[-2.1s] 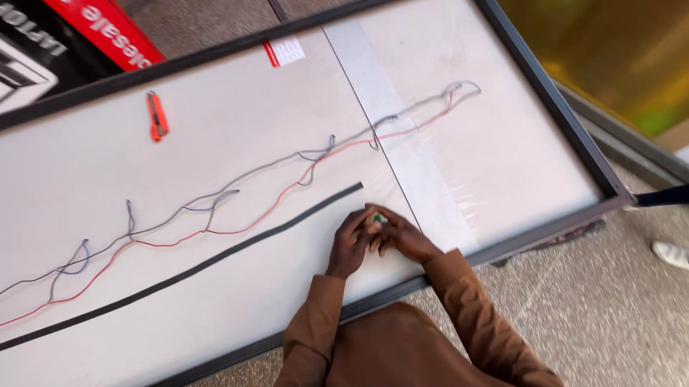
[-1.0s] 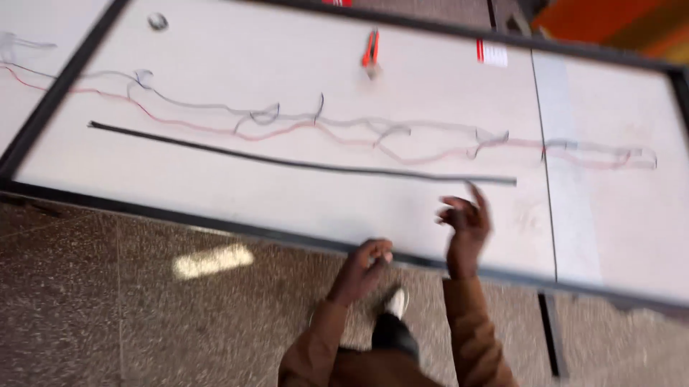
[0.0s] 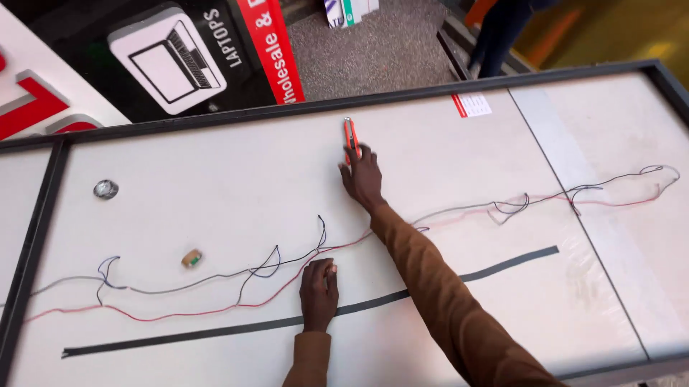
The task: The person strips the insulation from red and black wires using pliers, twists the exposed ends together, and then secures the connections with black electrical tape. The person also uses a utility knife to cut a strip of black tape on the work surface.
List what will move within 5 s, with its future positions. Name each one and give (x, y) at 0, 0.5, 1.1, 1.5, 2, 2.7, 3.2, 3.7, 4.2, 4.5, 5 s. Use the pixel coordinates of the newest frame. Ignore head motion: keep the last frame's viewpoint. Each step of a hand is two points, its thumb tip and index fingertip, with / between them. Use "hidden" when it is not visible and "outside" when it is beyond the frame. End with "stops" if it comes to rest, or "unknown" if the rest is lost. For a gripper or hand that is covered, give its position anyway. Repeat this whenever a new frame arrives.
orange utility knife: (351, 141) (391, 235) (525, 320) (553, 284) (532, 273) (537, 294) (542, 304) (528, 308) (515, 309) (499, 312) (482, 292)
left hand: (331, 267)/(333, 262) (327, 261)/(331, 257) (344, 269)/(344, 262) (473, 308)/(456, 284) (473, 302)/(453, 279) (459, 309)/(447, 283) (439, 309)/(433, 287) (441, 308)/(436, 291) (416, 306)/(413, 288) (390, 294)/(381, 279) (389, 293)/(383, 280)
right hand: (339, 167)/(345, 150) (381, 256)/(383, 229) (533, 324)/(532, 308) (559, 301)/(566, 274) (549, 294)/(543, 265) (552, 312)/(543, 285) (554, 309)/(537, 294) (542, 313)/(524, 308) (523, 328)/(519, 296) (503, 326)/(495, 298) (491, 309)/(482, 284)

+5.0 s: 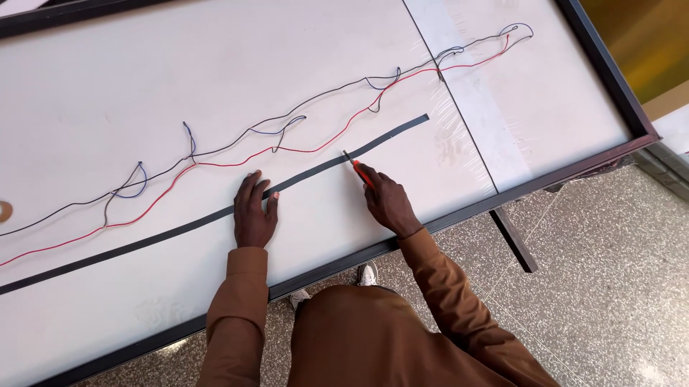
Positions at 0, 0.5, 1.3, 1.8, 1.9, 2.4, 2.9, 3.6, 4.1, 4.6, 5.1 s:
orange utility knife: (363, 175) (370, 187) (300, 209) (306, 227) (305, 227) (243, 238) (239, 250) (203, 262) (157, 258) (101, 304) (59, 290)
left hand: (275, 193)/(268, 183) (274, 195)/(268, 184) (206, 236)/(203, 230) (206, 237)/(202, 231) (206, 238)/(203, 231) (149, 264)/(144, 253) (155, 263)/(148, 252) (118, 274)/(94, 250) (114, 296)/(96, 259) (66, 315)/(53, 277) (29, 327)/(20, 290)
right hand: (369, 187)/(359, 166) (379, 203)/(366, 183) (306, 222)/(293, 199) (313, 240)/(299, 218) (312, 241)/(299, 218) (249, 252)/(237, 226) (249, 264)/(236, 245) (208, 277)/(195, 252) (165, 276)/(153, 256) (104, 324)/(100, 294) (66, 311)/(59, 286)

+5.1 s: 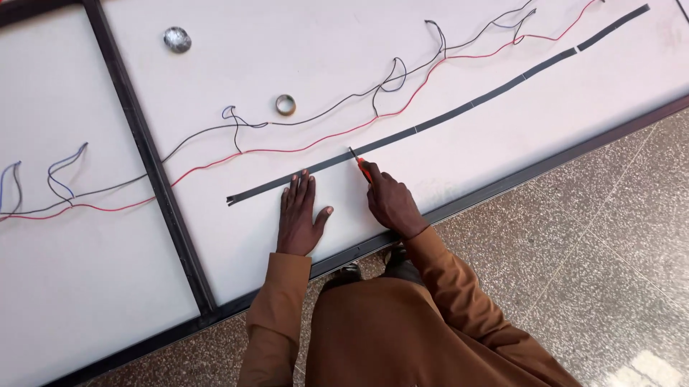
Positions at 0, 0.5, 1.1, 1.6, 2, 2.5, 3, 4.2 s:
orange utility knife: (365, 171) (362, 200) (304, 191) (330, 218) (382, 194) (459, 191) (598, 169) (688, 61)
left hand: (332, 208)/(313, 179) (312, 211)/(293, 186) (293, 214)/(270, 196) (289, 215)/(269, 199) (287, 214)/(273, 199) (366, 199)/(367, 192) (530, 163)/(525, 161) (635, 13)/(635, 14)
right hand: (374, 189)/(364, 168) (366, 219)/(355, 190) (318, 211)/(301, 183) (340, 234)/(321, 203) (378, 203)/(384, 174) (468, 185)/(450, 178) (608, 168)/(579, 155) outside

